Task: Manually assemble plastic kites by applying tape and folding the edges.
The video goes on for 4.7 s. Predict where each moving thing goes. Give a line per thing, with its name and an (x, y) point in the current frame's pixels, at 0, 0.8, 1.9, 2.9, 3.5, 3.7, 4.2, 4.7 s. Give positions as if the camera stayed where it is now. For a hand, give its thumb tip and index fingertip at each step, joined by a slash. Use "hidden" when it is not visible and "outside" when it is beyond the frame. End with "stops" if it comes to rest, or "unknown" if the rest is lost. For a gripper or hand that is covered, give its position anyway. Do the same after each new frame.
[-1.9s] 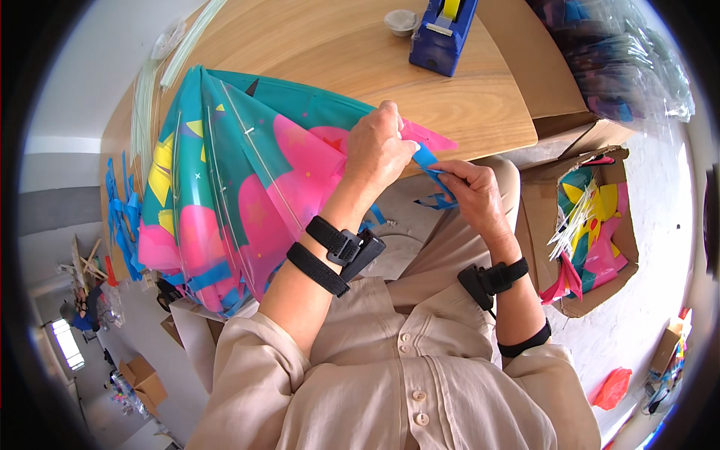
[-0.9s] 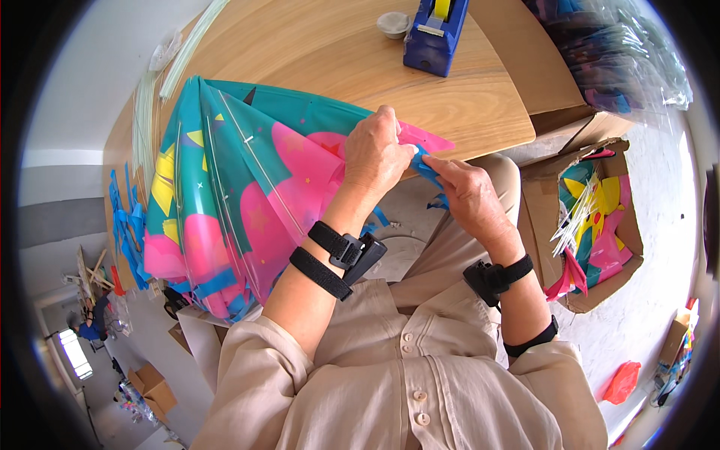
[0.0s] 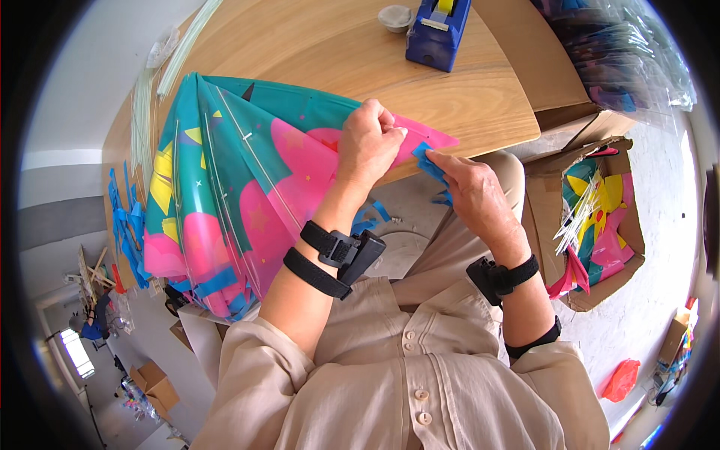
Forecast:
left hand: (404, 134)/(387, 126) (415, 143)/(393, 129) (403, 144)/(391, 127) (407, 140)/(391, 127) (412, 142)/(393, 128) (404, 137)/(391, 127) (407, 139)/(390, 129) (416, 145)/(393, 128)

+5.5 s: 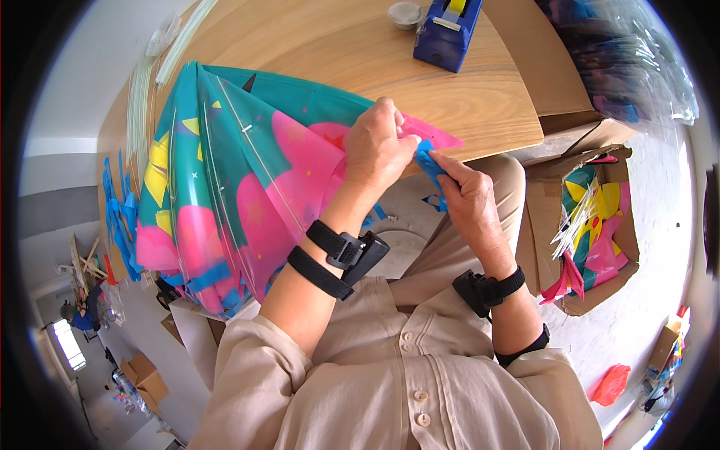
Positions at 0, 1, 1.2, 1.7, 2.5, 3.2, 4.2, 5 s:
blue tape dispenser: (447, 30) (447, 30) (447, 30) (447, 30) (447, 30) (447, 30) (447, 30) (459, 12)
stack of teal and pink Pikachu kites: (250, 172) (238, 160) (239, 159) (240, 162) (238, 172) (238, 172) (238, 176) (223, 145)
blue ribbon kite tail: (428, 161) (421, 162) (420, 162) (418, 165) (439, 159) (402, 185) hidden (432, 141)
loose blue ribbon strip: hidden hidden hidden hidden (458, 188) (312, 280) (102, 203) hidden
left hand: (412, 138)/(393, 124) (419, 142)/(413, 133) (420, 143)/(414, 134) (420, 141)/(416, 131) (361, 163)/(352, 150) (247, 340)/(259, 342) (109, 208)/(109, 209) (483, 5)/outside
right hand: (443, 179)/(435, 155) (443, 179)/(432, 156) (443, 182)/(432, 157) (442, 185)/(431, 156) (474, 175)/(470, 166) (450, 175)/(431, 176) (375, 138)/(375, 140) (438, 114)/(446, 93)

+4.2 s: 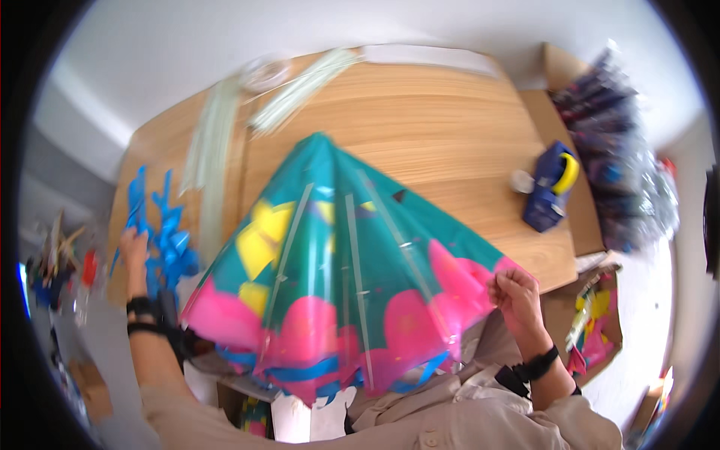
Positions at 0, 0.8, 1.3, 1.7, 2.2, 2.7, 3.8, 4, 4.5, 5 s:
blue tape dispenser: (550, 187) (551, 186) (549, 185) (407, 119) (219, 176) (237, 167) stops
small white plastic cup: (521, 181) (521, 181) (521, 181) (521, 181) (521, 181) (521, 181) (303, 167) (264, 158) (280, 179) (354, 122)
stack of teal and pink Pikachu kites: (338, 270) (327, 234) (319, 236) (359, 270) (343, 264) (349, 272) (349, 272) (351, 264) (343, 278) (428, 220)
left hand: (142, 230)/(140, 231) (571, 190)/(553, 141) (564, 177)/(546, 130) (424, 111)/(387, 45) (218, 174)/(201, 134) (231, 166)/(211, 130) (299, 156)/(306, 160) (259, 155)/(262, 161) (274, 175)/(271, 179) (345, 121)/(348, 124)
right hand: (502, 276)/(499, 277) (527, 259)/(526, 241) (522, 272)/(523, 254) (529, 263)/(527, 253) (535, 250)/(532, 248) (525, 214)/(550, 186) (322, 187)/(322, 144) (386, 195)/(401, 158) (376, 260)/(384, 224) (490, 181)/(480, 163)

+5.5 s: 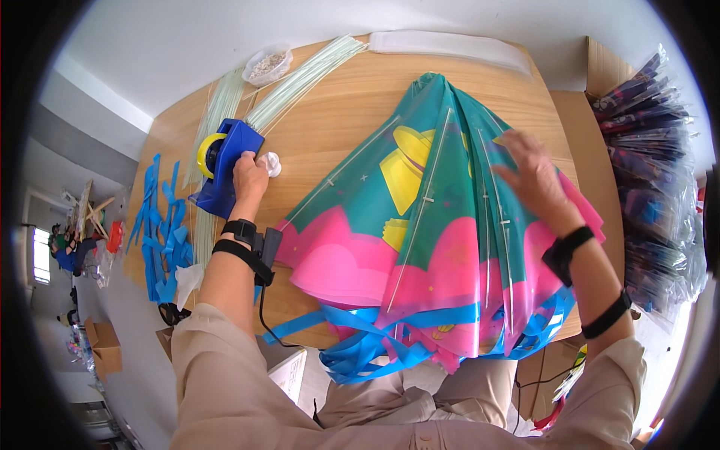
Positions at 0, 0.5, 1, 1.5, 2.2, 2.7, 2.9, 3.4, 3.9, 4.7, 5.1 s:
stack of teal and pink Pikachu kites: (441, 219) (444, 213) (457, 213) (423, 220) (420, 220) (427, 215) (424, 213) (455, 219) (462, 204) (445, 220) (441, 229)
left hand: (262, 157)/(252, 154) (278, 173)/(278, 148) (335, 224)/(323, 208) (257, 187)/(255, 172) (351, 307)/(341, 282) (264, 227)/(264, 230) (263, 219)/(257, 220) (546, 336)/(564, 321) (430, 332)/(434, 308) (316, 287)/(290, 269) (390, 298)/(391, 275)
right hand: (499, 169)/(501, 139) (450, 271)/(447, 272) (551, 260)/(542, 243) (545, 269)/(548, 252) (397, 335)/(396, 305) (414, 350)/(426, 318) (412, 347)/(424, 314) (457, 350)/(461, 314) (601, 280)/(600, 269) (545, 291)/(562, 284) (504, 310)/(518, 302)

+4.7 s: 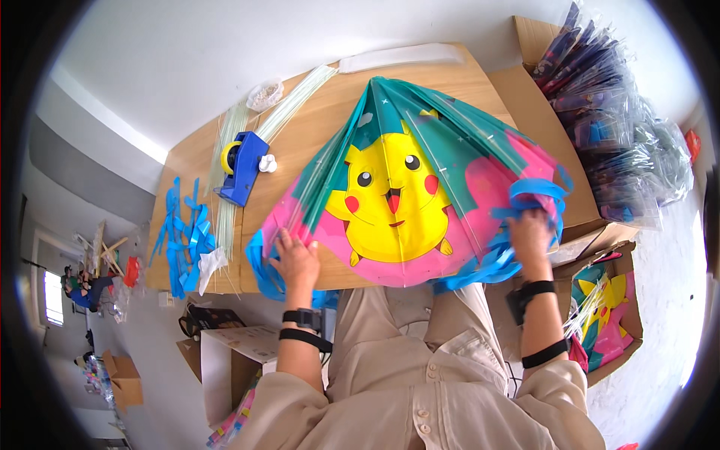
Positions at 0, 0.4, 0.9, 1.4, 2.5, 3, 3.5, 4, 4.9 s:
stack of teal and pink Pikachu kites: (411, 182) (405, 188) (401, 195) (494, 382) stops
single Pikachu kite: (393, 197) (393, 198) (394, 197) (393, 197) (481, 235) (509, 226) (375, 200) (268, 141) (243, 88)
left hand: (315, 246)/(294, 236) (372, 240)/(368, 219) (302, 230)/(294, 225) (278, 201)/(267, 193) (193, 175)/(191, 162) (279, 197)/(346, 190) (195, 192)/(188, 182) (97, 163)/(92, 155) (73, 162)/(73, 153)
right hand: (511, 221)/(527, 214) (464, 229)/(475, 220) (476, 205)/(486, 192) (509, 176)/(509, 170) (656, 179)/(655, 183) (633, 168)/(630, 170) (633, 189)/(634, 191) (648, 162)/(655, 168) unknown

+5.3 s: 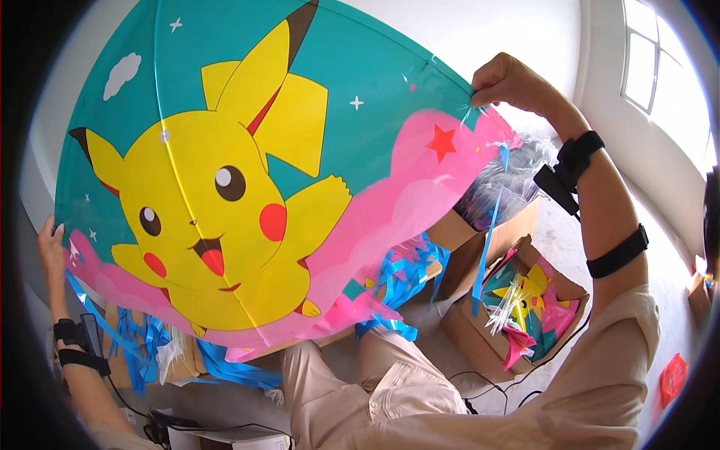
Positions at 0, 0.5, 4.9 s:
single Pikachu kite: (193, 193) (195, 192) (351, 171)
left hand: (59, 228)/(60, 223) (52, 233)/(50, 224) (253, 241)/(258, 234)
right hand: (476, 105)/(482, 106) (452, 119)/(461, 119) (349, 246)/(332, 247)

